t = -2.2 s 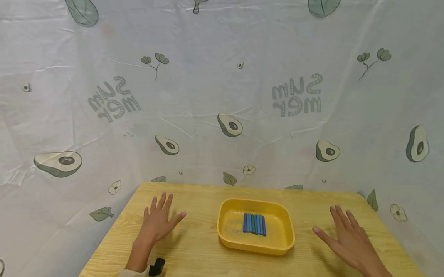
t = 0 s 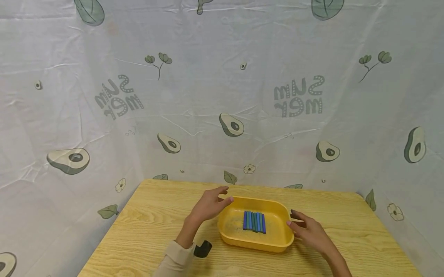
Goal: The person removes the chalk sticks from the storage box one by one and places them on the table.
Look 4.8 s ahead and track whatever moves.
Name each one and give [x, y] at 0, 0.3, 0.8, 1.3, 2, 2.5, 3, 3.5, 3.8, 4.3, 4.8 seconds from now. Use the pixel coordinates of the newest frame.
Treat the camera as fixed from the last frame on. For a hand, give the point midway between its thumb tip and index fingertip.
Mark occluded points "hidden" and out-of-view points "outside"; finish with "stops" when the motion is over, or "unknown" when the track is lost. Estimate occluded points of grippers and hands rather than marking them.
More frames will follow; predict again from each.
dark blue chalk stick: [245, 220] [245, 220] [245, 220] [245, 220] [244, 224] [243, 220] [232, 207] [213, 205] [205, 209] [194, 216] [193, 221]
left hand: [236, 193] [243, 198] [253, 209] [249, 216] [249, 219] [246, 218] [238, 206] [219, 204] [210, 207] [199, 215] [198, 219]

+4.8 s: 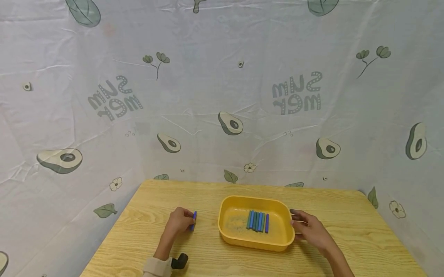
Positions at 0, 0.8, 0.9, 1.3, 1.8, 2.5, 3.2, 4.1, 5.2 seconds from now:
teal green chalk stick: [249, 220] [249, 220] [249, 220] [249, 220] [249, 220] [249, 220] [249, 220] [249, 221] [239, 210]
left hand: [199, 219] [199, 217] [200, 215] [207, 207] [226, 196] [250, 205] [253, 219] [253, 221] [246, 207]

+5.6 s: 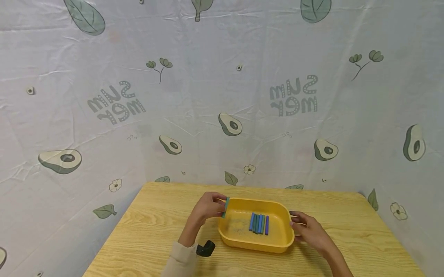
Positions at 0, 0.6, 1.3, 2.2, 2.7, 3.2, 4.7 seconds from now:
teal green chalk stick: [225, 207] [206, 210] [193, 216] [192, 222] stops
left hand: [231, 205] [212, 208] [198, 214] [196, 219] [197, 219] [204, 209] [258, 211]

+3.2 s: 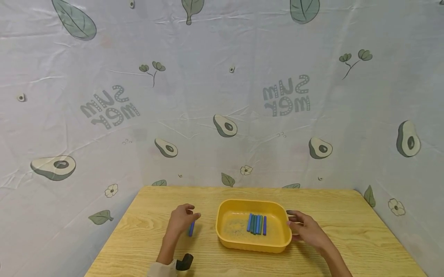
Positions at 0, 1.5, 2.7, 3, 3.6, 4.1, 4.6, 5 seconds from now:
light blue chalk stick: [250, 222] [250, 222] [250, 223] [250, 223] [249, 222] [245, 216] [234, 209] [220, 206]
left hand: [201, 211] [255, 212] [254, 221] [252, 221] [254, 220] [251, 212] [239, 206] [226, 204]

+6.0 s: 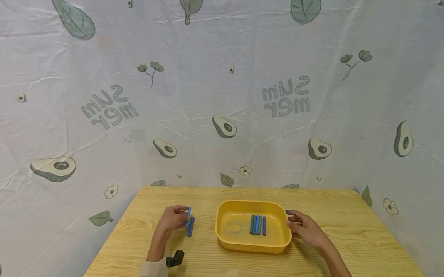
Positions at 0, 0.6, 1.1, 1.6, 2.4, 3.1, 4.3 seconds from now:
light blue chalk stick: [188, 216] [186, 222] [186, 225] stops
left hand: [193, 213] [190, 218] [191, 220] [195, 214] [229, 202] [246, 205] [258, 222]

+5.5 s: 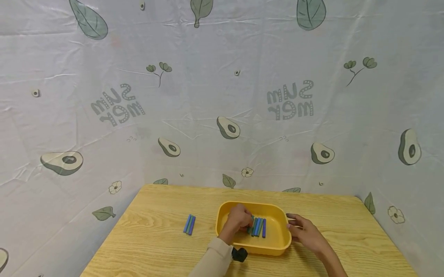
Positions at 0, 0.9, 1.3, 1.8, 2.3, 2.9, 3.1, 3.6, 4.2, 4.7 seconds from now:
dark teal chalk stick: [251, 225] [230, 207] [214, 206] [195, 210] [184, 217] [185, 223] stops
left hand: [255, 224] [236, 203] [219, 203] [199, 207] [188, 213] [189, 217] [189, 219] [190, 219] [206, 200] [228, 198]

